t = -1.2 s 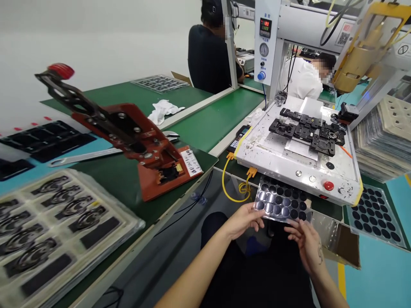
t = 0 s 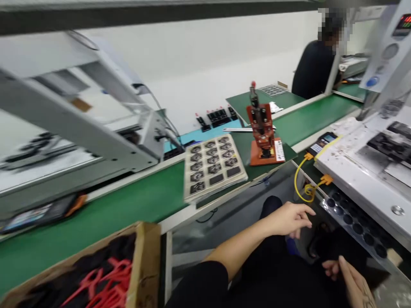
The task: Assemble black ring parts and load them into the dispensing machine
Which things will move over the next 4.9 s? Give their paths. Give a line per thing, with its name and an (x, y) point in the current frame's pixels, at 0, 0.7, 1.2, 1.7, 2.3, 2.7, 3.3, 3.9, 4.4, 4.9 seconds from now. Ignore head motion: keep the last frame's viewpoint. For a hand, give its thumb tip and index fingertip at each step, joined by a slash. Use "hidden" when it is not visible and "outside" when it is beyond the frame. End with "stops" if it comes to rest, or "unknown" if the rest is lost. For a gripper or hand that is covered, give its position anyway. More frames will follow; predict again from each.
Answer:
black ring part: outside outside outside outside outside outside outside outside outside (367, 200)
black ring part: (198, 187) (194, 186) (306, 199) (400, 234) outside hidden outside outside outside outside
left hand: (315, 224)/(313, 219) (200, 187)/(193, 188) (296, 190)/(299, 196) (372, 222)/(385, 233) outside outside outside outside outside (361, 205)/(376, 193)

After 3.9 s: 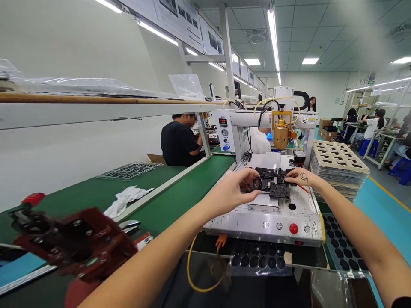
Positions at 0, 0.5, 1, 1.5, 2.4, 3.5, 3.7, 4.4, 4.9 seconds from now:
black ring part: (256, 183) (242, 209) (230, 249) (245, 257) (236, 285) (232, 295) (232, 297) (237, 302) (240, 302)
black ring part: (286, 178) (286, 178) (278, 172) stops
black round disc: (292, 206) (292, 206) (292, 206) (292, 205) (259, 259) (251, 285) (254, 292) (235, 299) (238, 300)
left hand: (258, 192)/(259, 181) (242, 218)/(246, 202) (230, 257)/(234, 236) (245, 267)/(249, 246) (231, 280)/(243, 267) (227, 296)/(238, 277) (227, 298)/(239, 278) (232, 301)/(244, 278) (236, 305)/(246, 280)
right hand: (285, 179)/(286, 179) (285, 179)/(286, 179) (312, 217)/(316, 215) (294, 206)/(297, 205) (260, 260)/(265, 256) (256, 275)/(264, 288) (259, 283)/(266, 295) (246, 293)/(252, 303) (247, 292)/(254, 303)

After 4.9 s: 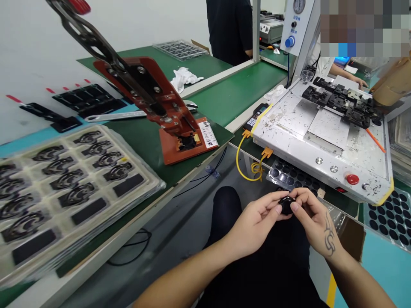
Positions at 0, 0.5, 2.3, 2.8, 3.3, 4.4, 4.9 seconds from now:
black ring part: (286, 205) (284, 200) outside outside outside hidden hidden
black ring part: (360, 106) (360, 106) (360, 106) (360, 106) (360, 106) (360, 106) (358, 125)
black ring part: hidden hidden hidden (52, 181) (124, 150) outside hidden
black round disc: (286, 204) (285, 199) outside outside outside hidden hidden
left hand: (286, 207)/(291, 193) (282, 210)/(288, 189) outside (33, 190)/(40, 191) (122, 153)/(121, 155) (355, 135)/(367, 119) (361, 128)/(354, 121)
right hand: (292, 202)/(295, 211) (288, 205)/(286, 197) (278, 200)/(276, 193) (272, 198)/(269, 191) (286, 199)/(280, 196) (379, 173)/(383, 163) outside

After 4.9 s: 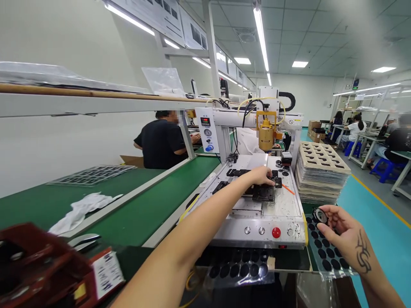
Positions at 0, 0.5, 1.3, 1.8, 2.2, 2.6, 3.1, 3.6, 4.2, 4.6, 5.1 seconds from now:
black ring part: (275, 181) (262, 187) (218, 209) (205, 253) (248, 289) (257, 287) (258, 280) (238, 294) (226, 304) outside outside
black ring part: (320, 216) (291, 187) (269, 181) (254, 180) stops
black round disc: hidden hidden hidden hidden hidden (269, 266) (282, 279) (266, 283) (264, 297) (258, 306) (258, 305)
right hand: (316, 223)/(317, 210) (287, 189)/(291, 185) (271, 182)/(272, 183) (293, 202)/(294, 200) (281, 257)/(278, 258) (270, 272)/(265, 264) (285, 282)/(284, 281) (264, 284)/(270, 280) (264, 290)/(271, 301) (257, 294)/outside (258, 296)/outside

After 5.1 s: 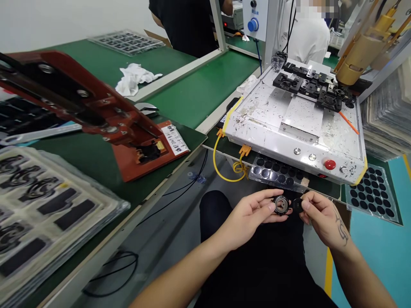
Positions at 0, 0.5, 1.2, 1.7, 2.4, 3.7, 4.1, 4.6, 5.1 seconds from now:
black ring part: (281, 204) (283, 205) (285, 208) (285, 208) (280, 204) (279, 193) (276, 195) stops
black round disc: (298, 205) (306, 210) (307, 213) (301, 206) (281, 204) (280, 192) (277, 194) stops
left hand: (280, 206)/(285, 192) (286, 219)/(286, 194) (288, 222)/(287, 196) (284, 212)/(288, 195) (281, 206)/(286, 193) (279, 202)/(275, 185) (275, 201)/(277, 196) (274, 202)/(277, 201) (275, 201)/(276, 202)
right hand: (303, 202)/(303, 210) (311, 207)/(311, 215) (312, 210)/(313, 217) (306, 204)/(307, 212) (285, 203)/(290, 210) (283, 195)/(285, 195) (280, 198)/(278, 195) stops

